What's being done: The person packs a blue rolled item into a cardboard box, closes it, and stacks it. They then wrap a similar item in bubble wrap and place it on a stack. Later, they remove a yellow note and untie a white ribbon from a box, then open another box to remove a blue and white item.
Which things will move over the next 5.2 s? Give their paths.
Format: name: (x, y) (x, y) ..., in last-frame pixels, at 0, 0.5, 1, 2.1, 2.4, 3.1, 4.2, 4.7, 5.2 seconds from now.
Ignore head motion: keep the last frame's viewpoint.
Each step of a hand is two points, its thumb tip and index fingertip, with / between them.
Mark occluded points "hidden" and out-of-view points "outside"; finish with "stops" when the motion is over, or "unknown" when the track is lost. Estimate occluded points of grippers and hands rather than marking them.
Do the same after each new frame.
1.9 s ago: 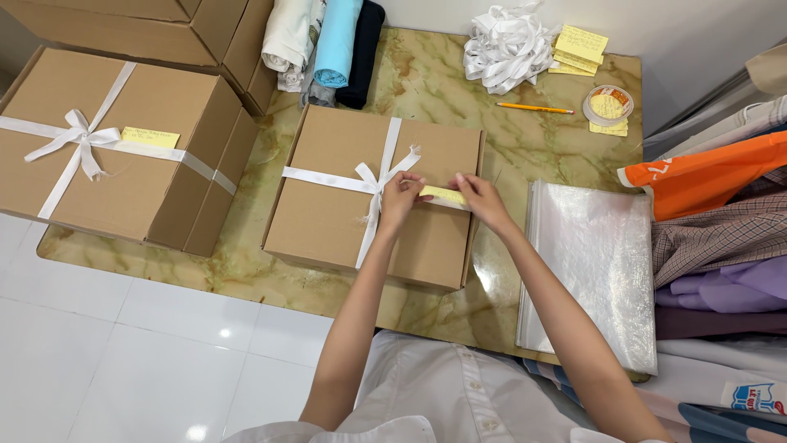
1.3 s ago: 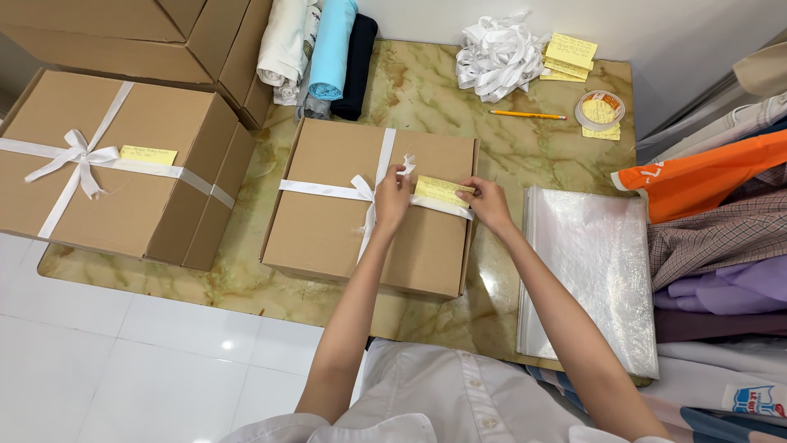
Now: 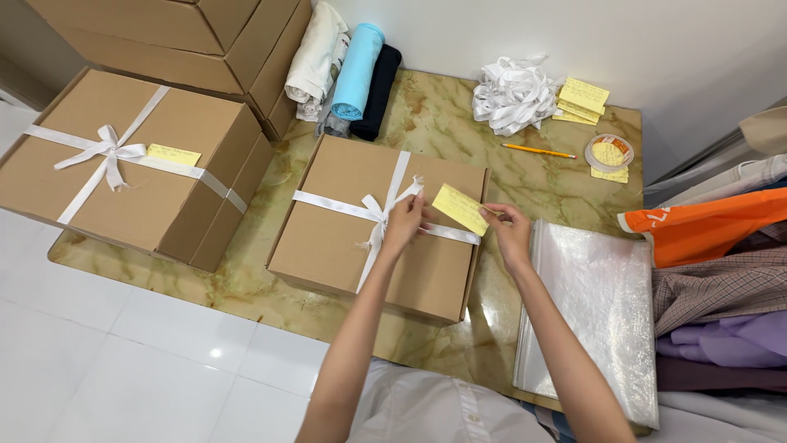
yellow paper note: (461, 208) (507, 230) (568, 243) (549, 246) (549, 244) (569, 182) (590, 89) stops
left hand: (419, 196)/(426, 205) (494, 215)/(491, 215) (554, 241)/(537, 230) (544, 243)/(534, 233) (539, 233)/(525, 226) (520, 178)/(510, 170) (485, 161)/(474, 158) (485, 159)/(473, 157) (456, 148)/(453, 139)
right hand: (481, 212)/(487, 205) (535, 243)/(531, 231) (588, 256)/(595, 249) (556, 255)/(562, 243) (557, 254)/(557, 251) (587, 202)/(589, 200) (585, 109)/(589, 102) (591, 116)/(591, 99) (620, 113)/(603, 104)

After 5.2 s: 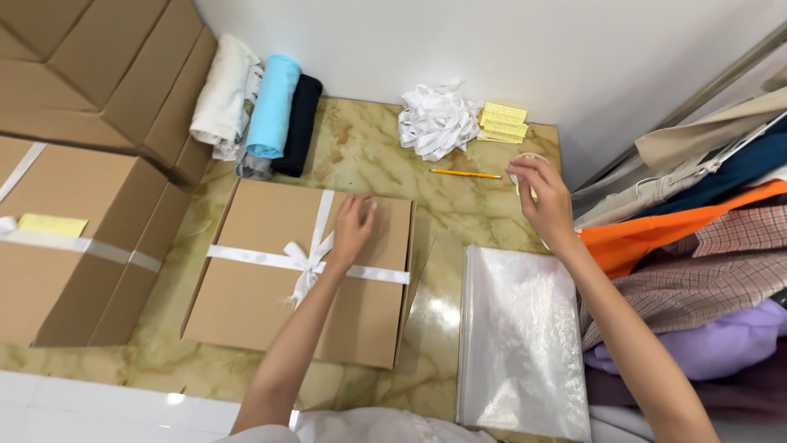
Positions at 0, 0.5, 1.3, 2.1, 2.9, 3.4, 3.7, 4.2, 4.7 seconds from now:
white ribbon: (310, 266) (310, 266) (314, 279) (309, 278) (318, 280) (332, 266) (332, 261) (325, 245) (323, 317)
left hand: (373, 208)/(370, 197) (278, 262)/(277, 250) (300, 300)/(284, 288) (254, 265)/(252, 269) (309, 299)/(282, 256) (282, 247)/(288, 236) (271, 239)/(272, 239) (228, 214)/(225, 239) (209, 282)/(197, 313)
right hand: (521, 177)/(504, 169) (379, 256)/(381, 245) (310, 258)/(325, 265) (382, 262)/(379, 256) (336, 242)/(328, 245) (386, 276)/(397, 268) (384, 261)/(400, 271) (423, 228)/(428, 254) (428, 305)/(433, 319)

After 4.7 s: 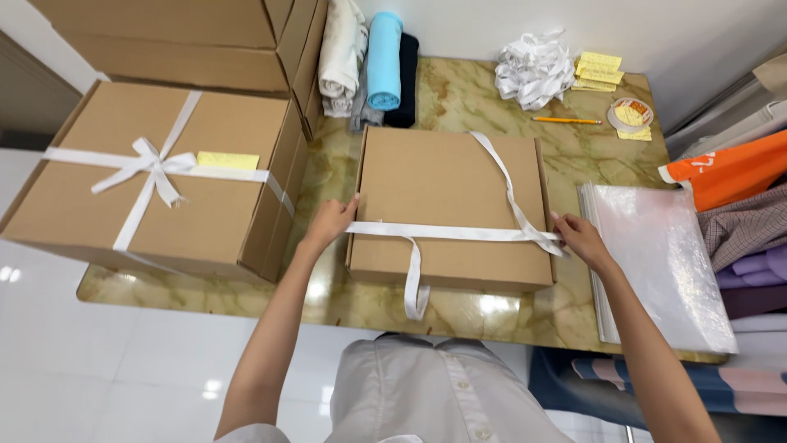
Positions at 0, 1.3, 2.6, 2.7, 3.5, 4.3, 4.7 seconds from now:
white ribbon: (453, 233) (413, 294) (404, 263) (404, 265) (404, 268) (397, 281) (408, 272)
left hand: (356, 199)/(343, 229) (382, 272)/(386, 276) (386, 249)/(368, 255) (401, 245)/(378, 251) (416, 276)/(414, 277) (395, 276)/(397, 290) (417, 248)/(413, 261)
right hand: (550, 217)/(551, 233) (449, 317)/(438, 308) (430, 284)/(424, 271) (429, 300)/(418, 283) (436, 290)/(439, 253) (421, 264)/(417, 272) (418, 271)/(413, 265)

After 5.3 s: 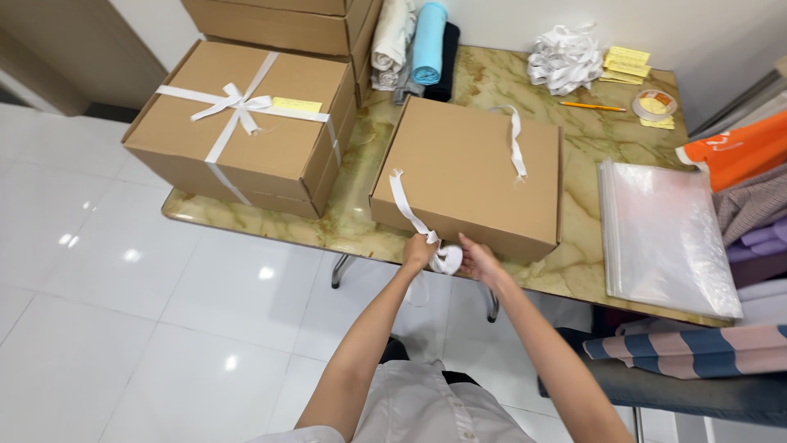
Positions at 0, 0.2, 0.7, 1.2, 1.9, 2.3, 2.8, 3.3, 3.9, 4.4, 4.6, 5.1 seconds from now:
white ribbon: (443, 255) (436, 263) (446, 259) (451, 245) (443, 254) (445, 249) (444, 271) (446, 242) (436, 263) (427, 251) (443, 244) (472, 226)
left hand: (442, 242)/(434, 244) (439, 256)/(435, 256) (457, 248)/(447, 250) (453, 227)/(446, 231) (452, 241)/(445, 251) (456, 235)/(448, 239) (459, 263)/(451, 269) (455, 227)/(450, 231) (457, 258)/(446, 262) (452, 221)/(452, 237) (467, 219)/(464, 224) (489, 207)/(483, 199)
right hand: (454, 233)/(456, 245) (456, 240)/(462, 238) (455, 230)/(458, 231) (461, 252)/(453, 246) (464, 239)/(463, 239) (454, 256)/(453, 252) (484, 225)/(488, 232) (462, 251)/(458, 247) (464, 239)/(461, 243) (439, 257)/(432, 251) (461, 251)/(453, 248) (509, 232)/(484, 231)

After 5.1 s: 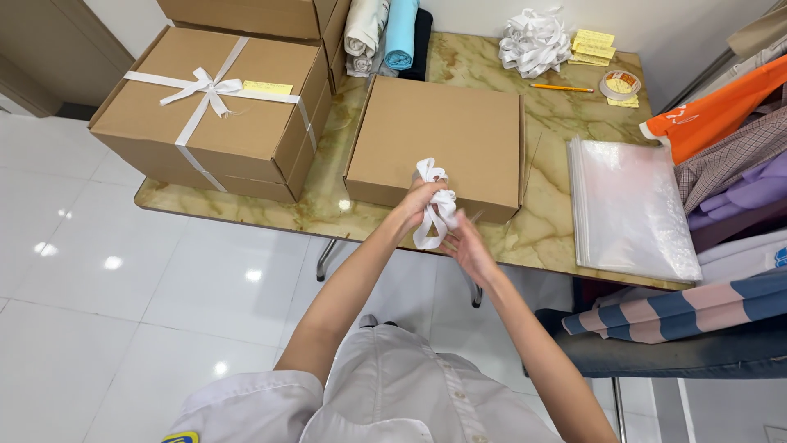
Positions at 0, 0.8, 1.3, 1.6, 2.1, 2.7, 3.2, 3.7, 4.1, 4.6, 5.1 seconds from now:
white ribbon: (435, 207) (429, 193) (436, 189) (432, 190) (434, 194) (435, 164) (426, 112) (465, 84) (526, 65) (552, 16) (537, 36)
left hand: (450, 187)/(445, 180) (450, 164)/(441, 175) (455, 183)/(448, 172) (446, 170)/(440, 164) (449, 187)/(447, 177) (454, 159)/(454, 155) (447, 104)/(443, 114) (471, 84)/(463, 93) (524, 73)/(519, 82) (542, 36)/(532, 23) (532, 60)/(528, 48)
right hand: (467, 207)/(446, 209) (462, 187)/(467, 172) (439, 212)/(425, 210) (441, 210)/(474, 187) (480, 189)/(479, 185) (469, 125)/(471, 118) (462, 107)/(459, 110) (480, 102)/(487, 99) (524, 91)/(525, 64) (553, 49)/(558, 23) (522, 79)/(531, 55)

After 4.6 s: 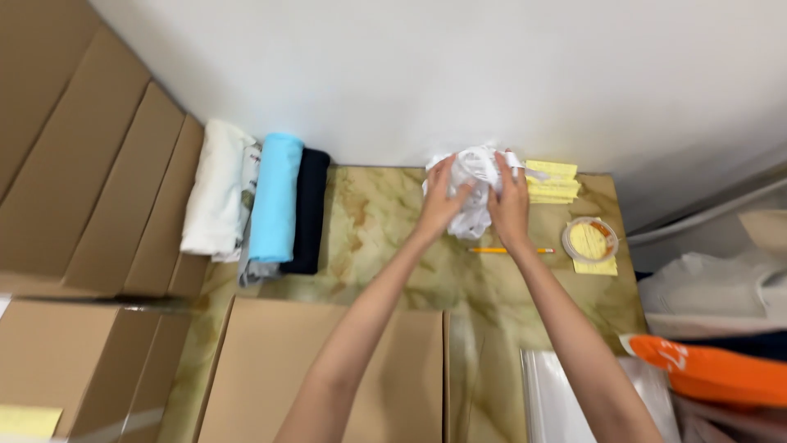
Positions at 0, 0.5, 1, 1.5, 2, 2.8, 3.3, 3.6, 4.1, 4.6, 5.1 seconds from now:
white ribbon: (476, 172) (468, 165) (479, 190) (476, 201) (470, 225) (485, 203) (474, 209) stops
flat brown cardboard box: (326, 384) (326, 384) (326, 384) (326, 384) (326, 384) (326, 384) (326, 384) (326, 384) (329, 406) (333, 403) (312, 435)
left hand: (469, 185)/(457, 157) (467, 192)/(462, 167) (468, 190)/(469, 176) (474, 206)/(469, 192) (451, 199)/(448, 203) (458, 226)/(461, 227) (433, 239)/(427, 222) (402, 265)/(399, 252) (245, 421)/(242, 388) outside/(208, 434) outside
right hand: (490, 191)/(494, 158) (460, 200)/(471, 166) (499, 197)/(517, 174) (507, 228)/(513, 208) (471, 256)/(474, 247) (519, 218)/(523, 201) (523, 255)/(529, 233) (487, 299)/(489, 278) (433, 411)/(446, 376) outside outside

